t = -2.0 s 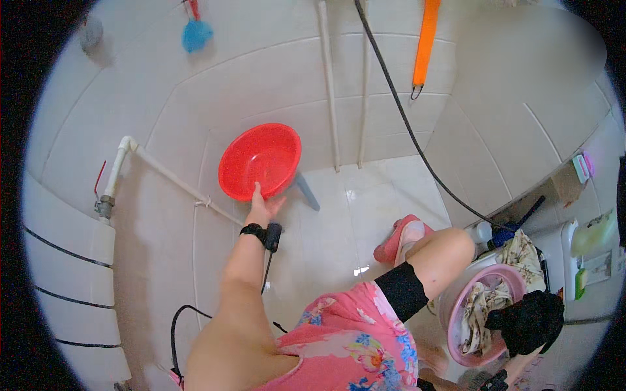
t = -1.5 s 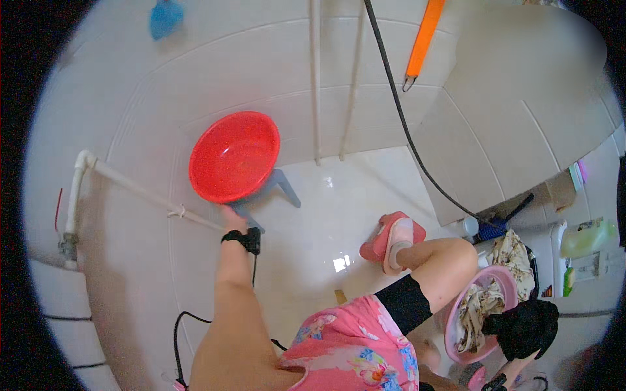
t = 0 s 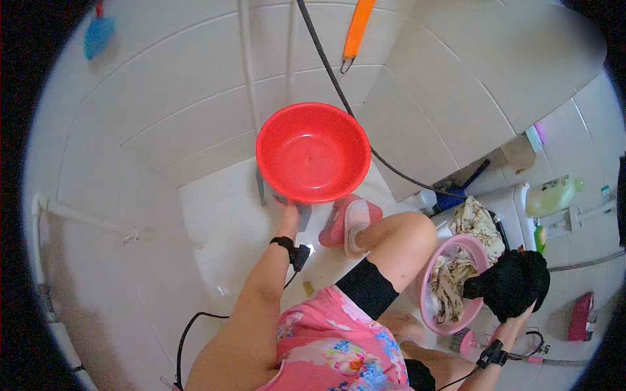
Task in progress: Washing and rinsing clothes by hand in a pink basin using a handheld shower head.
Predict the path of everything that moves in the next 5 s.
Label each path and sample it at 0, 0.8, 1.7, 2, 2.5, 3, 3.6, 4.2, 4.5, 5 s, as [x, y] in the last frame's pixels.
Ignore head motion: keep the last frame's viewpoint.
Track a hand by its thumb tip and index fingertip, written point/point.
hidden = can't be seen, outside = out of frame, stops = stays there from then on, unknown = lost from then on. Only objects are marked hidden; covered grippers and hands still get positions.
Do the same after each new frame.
gray-blue plastic stool: [300, 211] [367, 187] stops
black garment: [513, 283] [348, 118] [318, 151] stops
cream floral garment: [450, 286] [450, 286] [450, 286] [447, 282] [434, 277] [487, 278] [488, 284] [444, 283] [438, 278] [433, 272]
left hand: [283, 194]/[276, 192] [285, 170]/[286, 167] [456, 202]/[456, 196] [433, 281]/[459, 274] [415, 274]/[432, 266] [480, 272]/[490, 257] [489, 272]/[500, 258] [414, 296]/[442, 271] [412, 278]/[432, 271] [406, 275]/[415, 268]
right hand: [521, 288]/[528, 277] [390, 110]/[390, 115] [459, 299]/[462, 292] [424, 310]/[440, 289] [437, 290]/[442, 283] [499, 281]/[506, 274] [492, 295]/[506, 283] [440, 295]/[455, 283] [426, 293]/[438, 281] [440, 280]/[441, 277]

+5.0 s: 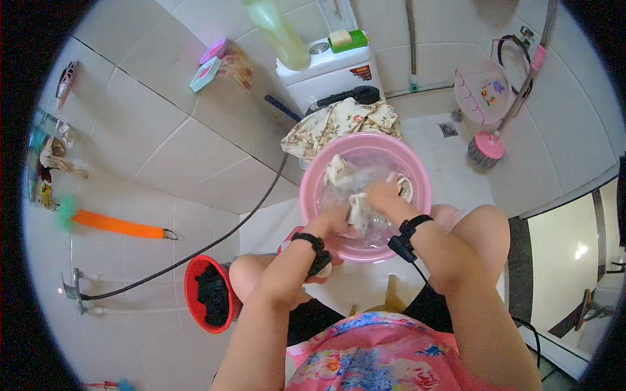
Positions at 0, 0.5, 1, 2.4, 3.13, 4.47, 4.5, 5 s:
cream floral garment: [358, 200] [349, 178] [354, 173] [352, 201] [356, 196] [366, 188] [367, 187] [377, 188]
left hand: [348, 236]/[350, 217] [344, 204]/[326, 169] [324, 192]/[312, 177] [324, 167]/[337, 166] [312, 168]/[324, 166] [357, 180]/[354, 174] [364, 190]/[353, 174] [371, 227]/[370, 199]
right hand: [367, 197]/[367, 191] [344, 156]/[345, 138] [385, 161]/[395, 146] [361, 202]/[354, 180] [347, 189]/[343, 175] [374, 161]/[372, 154] [378, 172]/[379, 155] [380, 212]/[377, 184]

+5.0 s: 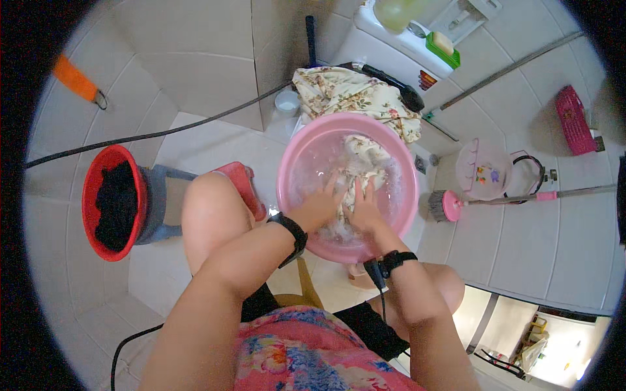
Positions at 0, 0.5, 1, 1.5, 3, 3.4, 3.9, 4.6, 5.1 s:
cream floral garment: [356, 183] [355, 188] [356, 185] [361, 192] [370, 193] [341, 187] [345, 190] [420, 173] [369, 183]
left hand: [329, 216]/[344, 189] [331, 205]/[351, 179] [322, 221]/[349, 198] [357, 194]/[369, 168] [333, 208]/[350, 166] [320, 226]/[338, 199] [324, 212]/[331, 191] [364, 184]/[370, 130] [338, 137]/[346, 125]
right hand: [345, 207]/[358, 179] [367, 170]/[375, 163] [338, 227]/[353, 216] [376, 197]/[393, 161] [404, 204]/[413, 172] [363, 218]/[352, 184] [361, 193]/[373, 169] [472, 192]/[476, 134] [420, 180]/[420, 167]

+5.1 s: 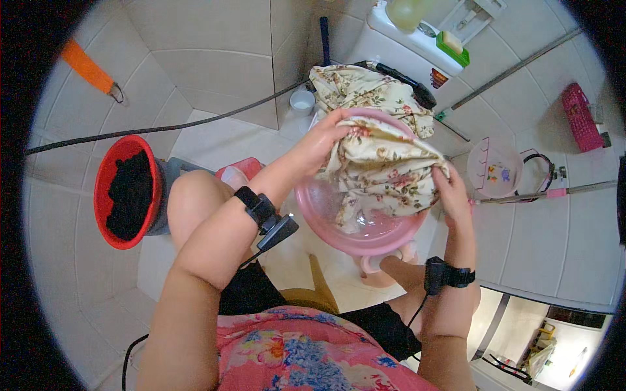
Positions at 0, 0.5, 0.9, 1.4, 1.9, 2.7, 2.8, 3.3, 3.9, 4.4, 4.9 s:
cream floral garment: [385, 173] [359, 178] [353, 173] [374, 182] [364, 187] [367, 179] [379, 184] [376, 173] [361, 172] [365, 175] [403, 158]
left hand: [355, 127]/[363, 117] [341, 213]/[352, 183] [331, 206]/[346, 182] [366, 188]/[367, 143] [333, 210]/[355, 186] [350, 197]/[355, 169] [361, 188]/[361, 163] [345, 199]/[355, 167] [323, 198]/[347, 179] [344, 201]/[349, 179] [365, 154]/[363, 144]
right hand: [435, 171]/[435, 159] [363, 201]/[381, 171] [359, 195]/[365, 175] [384, 196]/[379, 167] [348, 224]/[370, 191] [385, 186]/[381, 163] [396, 179]/[392, 157] [397, 197]/[392, 189] [356, 211]/[353, 189] [385, 201]/[385, 188] [461, 154]/[458, 107]

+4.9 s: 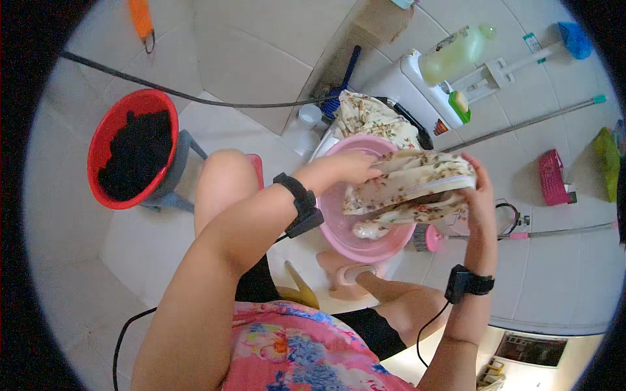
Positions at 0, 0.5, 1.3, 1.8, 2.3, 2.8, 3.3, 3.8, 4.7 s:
cream floral garment: [411, 186] [443, 174] [371, 191] [365, 191] [387, 195] [401, 189] [394, 197] [391, 189] [384, 191]
left hand: [378, 176]/[374, 167] [381, 176]/[379, 161] [352, 207]/[367, 174] [339, 212]/[359, 191] [381, 188]/[371, 185] [369, 151]/[396, 189] [395, 164]/[402, 169] [397, 168]/[400, 171] [397, 177]/[399, 173]
right hand: [459, 191]/[463, 158] [510, 175]/[511, 137] [393, 210]/[396, 188] [366, 220]/[369, 212] [408, 202]/[418, 174] [411, 209]/[438, 172] [422, 221]/[404, 203] [417, 203]/[404, 198] [391, 204]/[374, 192]

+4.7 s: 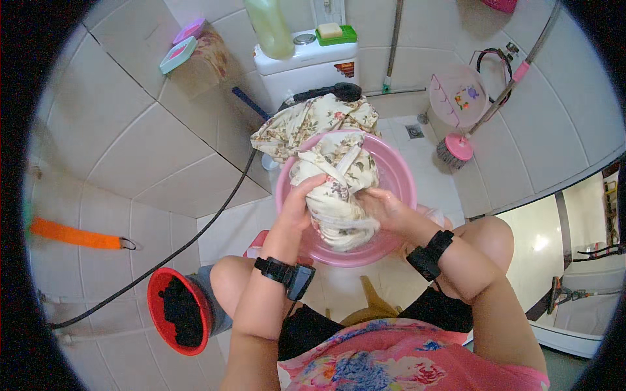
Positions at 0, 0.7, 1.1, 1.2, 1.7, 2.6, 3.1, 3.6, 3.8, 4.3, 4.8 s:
cream floral garment: [338, 190] [348, 209] [347, 212] [350, 216] [354, 202] [360, 230] [360, 236] [349, 219] [355, 218] [370, 229] [374, 230]
left hand: [325, 177]/[331, 164] [364, 218]/[369, 217] [356, 199]/[367, 202] [344, 187]/[362, 193] [329, 178]/[351, 175] [350, 200]/[366, 205] [349, 189]/[373, 210] [330, 185]/[358, 186] [337, 186]/[364, 185] [361, 210]/[361, 208] [363, 212]/[358, 205]
right hand: [359, 189]/[340, 191] [356, 182]/[354, 161] [355, 179]/[356, 158] [354, 184]/[354, 156] [377, 152]/[350, 156] [340, 188]/[347, 177] [342, 177]/[358, 180] [356, 175]/[358, 146] [370, 162]/[353, 151] [345, 183]/[348, 185] [353, 177]/[361, 184]

